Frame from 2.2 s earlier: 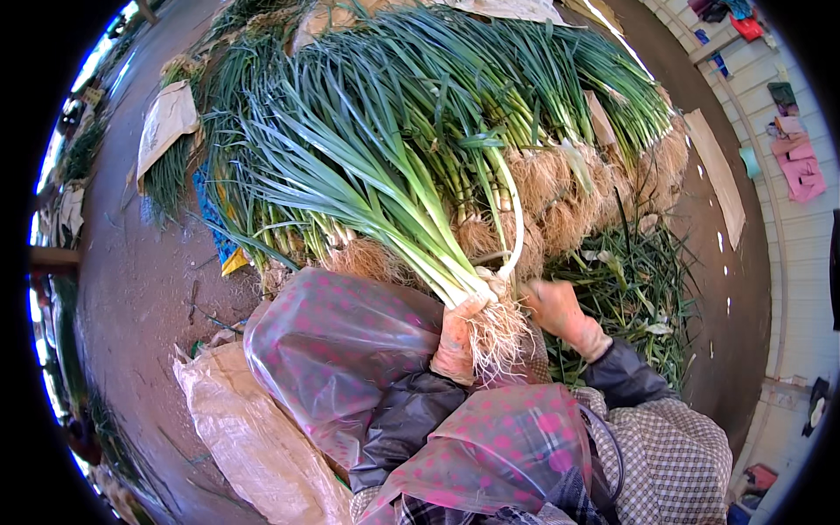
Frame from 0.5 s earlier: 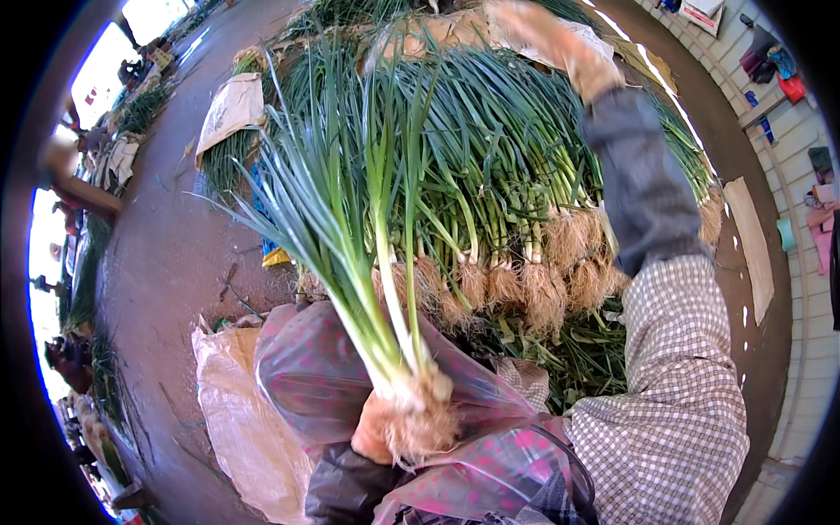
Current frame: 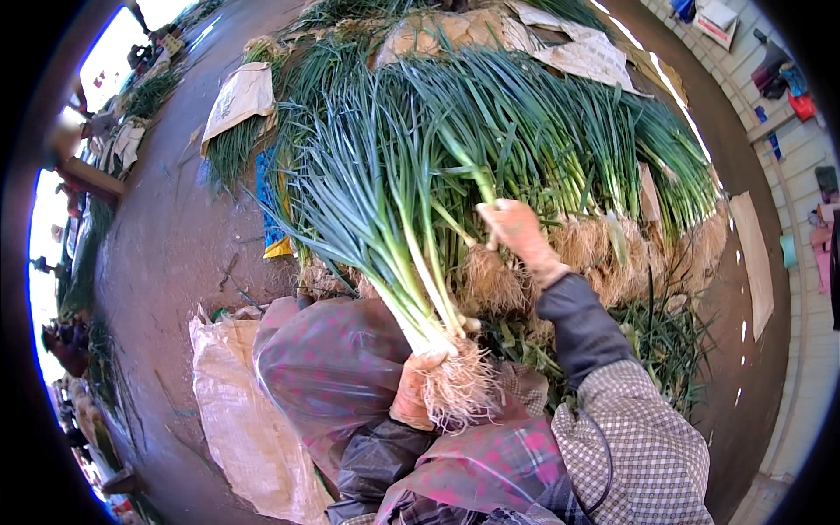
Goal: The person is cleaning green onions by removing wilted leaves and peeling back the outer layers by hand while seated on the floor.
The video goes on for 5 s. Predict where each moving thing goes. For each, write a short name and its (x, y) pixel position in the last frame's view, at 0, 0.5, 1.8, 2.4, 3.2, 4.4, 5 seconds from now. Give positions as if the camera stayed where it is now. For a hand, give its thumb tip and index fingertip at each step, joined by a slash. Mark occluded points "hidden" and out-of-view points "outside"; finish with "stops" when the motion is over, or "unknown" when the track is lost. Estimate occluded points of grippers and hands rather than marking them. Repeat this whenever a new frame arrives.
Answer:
large bunch of green onions: (391, 249) (413, 241) (403, 271) (395, 263) (396, 278) (414, 262) (412, 267)
left hand: (442, 350)/(459, 317) (476, 326)/(491, 312) (450, 360)/(480, 329) (439, 336)/(466, 313) (432, 365)/(460, 346) (474, 357)/(484, 335) (458, 356)/(482, 342)
right hand: (483, 207)/(485, 222) (503, 239)/(501, 253) (537, 293)/(523, 285) (495, 305)/(497, 313) (447, 302)/(455, 312) (490, 308)/(491, 315) (500, 339)/(491, 326)

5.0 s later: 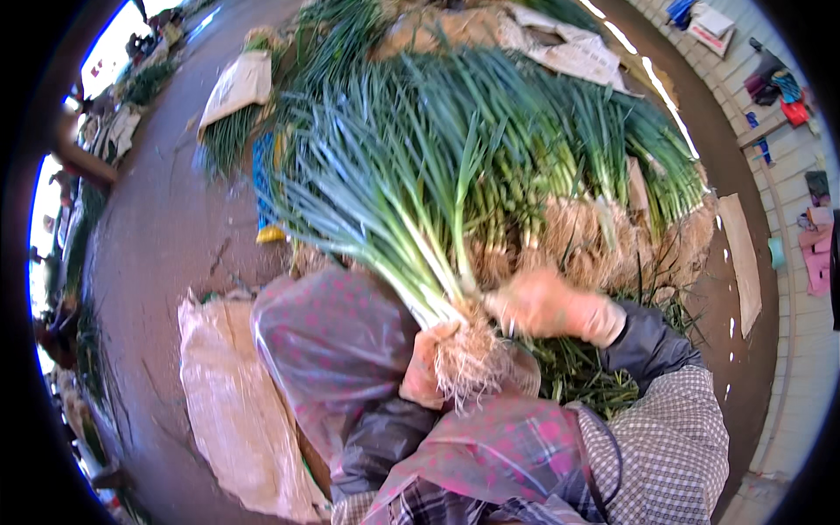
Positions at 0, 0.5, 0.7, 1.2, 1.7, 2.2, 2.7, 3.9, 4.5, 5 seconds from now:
large bunch of green onions: (413, 236) (402, 240) (418, 233) (380, 246) (385, 232) (390, 226) (415, 226) (402, 220) (432, 242) (412, 232)
left hand: (456, 325)/(480, 313) (450, 323)/(473, 301) (468, 327)/(490, 294) (464, 327)/(485, 321) (472, 314)/(488, 307) (481, 321)/(501, 317) (504, 326)/(523, 326) (523, 323)/(528, 317) (495, 267)/(517, 251) (436, 271)/(460, 247)
right hand: (498, 310)/(489, 297) (495, 301)/(488, 303) (584, 261)/(578, 258) (492, 301)/(489, 300) (487, 296)/(484, 288) (522, 283)/(511, 284) (524, 263)/(516, 271) (479, 334)/(503, 292) (508, 322)/(520, 263) (503, 367)/(502, 321)

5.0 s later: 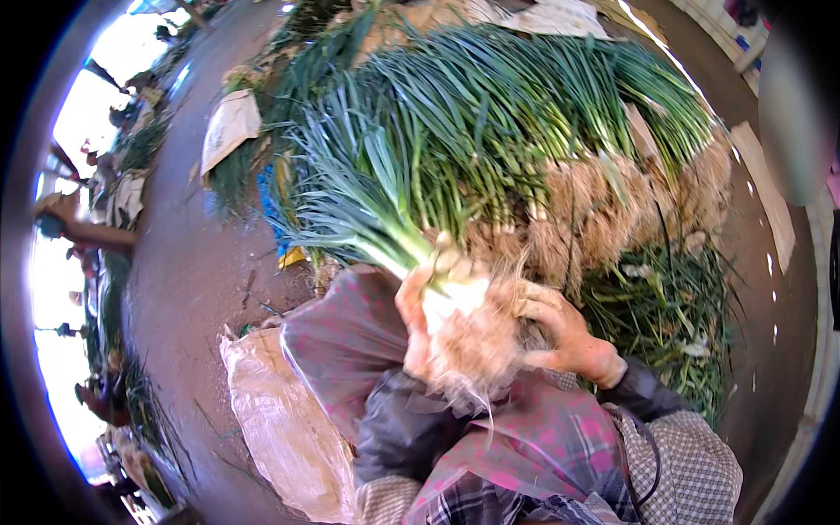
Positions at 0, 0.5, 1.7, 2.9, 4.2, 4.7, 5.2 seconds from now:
large bunch of green onions: (394, 236) (363, 408) (393, 424) (161, 474) (280, 422) stops
handful of untrimmed green onions: hidden hidden hidden hidden (522, 143) (503, 81) (482, 97)
left hand: (424, 269)/(446, 239) outside outside outside (382, 116)/(365, 87) (496, 180)/(494, 183) (478, 179)/(475, 178)
right hand: (520, 351)/(508, 304) (387, 144)/(377, 148) (433, 124)/(420, 99) (521, 91)/(525, 100) (625, 168)/(641, 156) (548, 169)/(580, 141) (500, 210)/(505, 216)

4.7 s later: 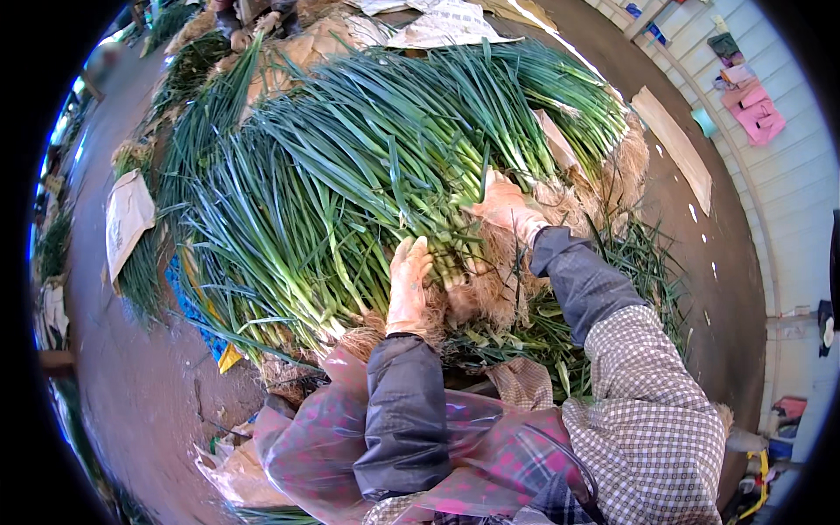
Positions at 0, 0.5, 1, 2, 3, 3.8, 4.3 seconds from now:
small bunch of green onions: (387, 197) (382, 197) (387, 227) (389, 257) (380, 281) (374, 279) (374, 254)
handful of untrimmed green onions: (440, 164) (413, 185) (513, 155) (463, 169) (450, 188) stops
left hand: (419, 241)/(412, 238) (404, 251)/(394, 242) (413, 261)/(408, 251) (444, 340)/(447, 321) (447, 347)/(441, 338) (424, 337)/(430, 333) (448, 327)/(438, 322)
right hand: (465, 206)/(491, 167) (431, 272)/(437, 274) (571, 192)/(583, 171) (531, 216)/(543, 184) (459, 277)/(447, 275) (481, 373)/(474, 382) (388, 272)/(403, 264)

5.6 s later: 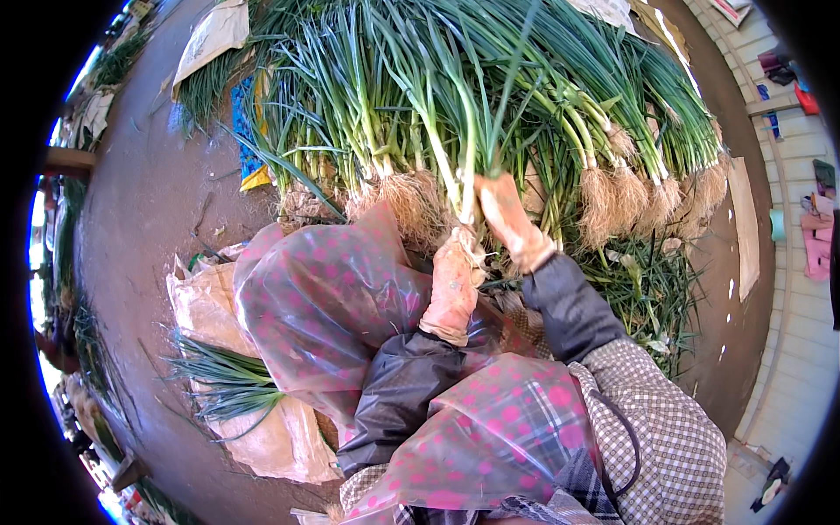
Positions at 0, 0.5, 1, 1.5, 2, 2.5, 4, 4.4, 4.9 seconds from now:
small bunch of green onions: (446, 138) (447, 135) (452, 137) (449, 131) (449, 138) (459, 127) (482, 129) stops
left hand: (455, 228)/(470, 232) (451, 228)/(466, 226) (454, 231)/(464, 235) (462, 220)/(474, 226) (463, 223)/(478, 224) (459, 212)/(479, 219) (487, 232)/(486, 218) (482, 233)/(486, 221) (494, 234)/(495, 222)
right hand: (466, 175)/(457, 189) (463, 217)/(454, 201) (476, 250)/(493, 241) (464, 199)/(460, 190) (478, 202)/(472, 217) (497, 269)/(499, 277) (505, 218)/(500, 209) (501, 215)/(493, 210) (559, 237)/(556, 215)

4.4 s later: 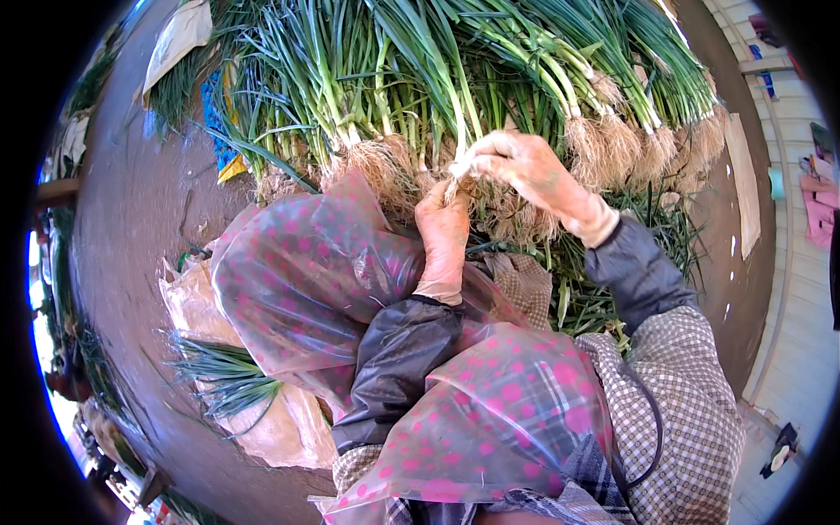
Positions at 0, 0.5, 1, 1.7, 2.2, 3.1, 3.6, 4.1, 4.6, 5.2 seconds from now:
small bunch of green onions: (449, 85) (454, 83) (432, 91) (374, 87) (435, 102) (432, 113) (429, 98) (427, 102) (420, 101) (405, 91)
handful of untrimmed green onions: (541, 59) (541, 59) (541, 59) (535, 26) (549, 43) stops
left hand: (461, 193)/(464, 180) (472, 192)/(473, 179) (517, 199)/(516, 185) (460, 180)/(472, 163) (470, 188)/(481, 175) (456, 191)/(476, 190) (439, 181)/(461, 179) (435, 178)/(454, 182) (440, 176)/(464, 182) (431, 177)/(447, 177)
right hand: (473, 170)/(465, 166) (545, 191)/(541, 168) (497, 202)/(505, 195) (580, 107)/(567, 100) (537, 150)/(526, 157) (498, 88)/(478, 103) (568, 143)/(551, 132) (475, 184)/(477, 158) (547, 160)/(526, 148) (617, 180)/(603, 175)

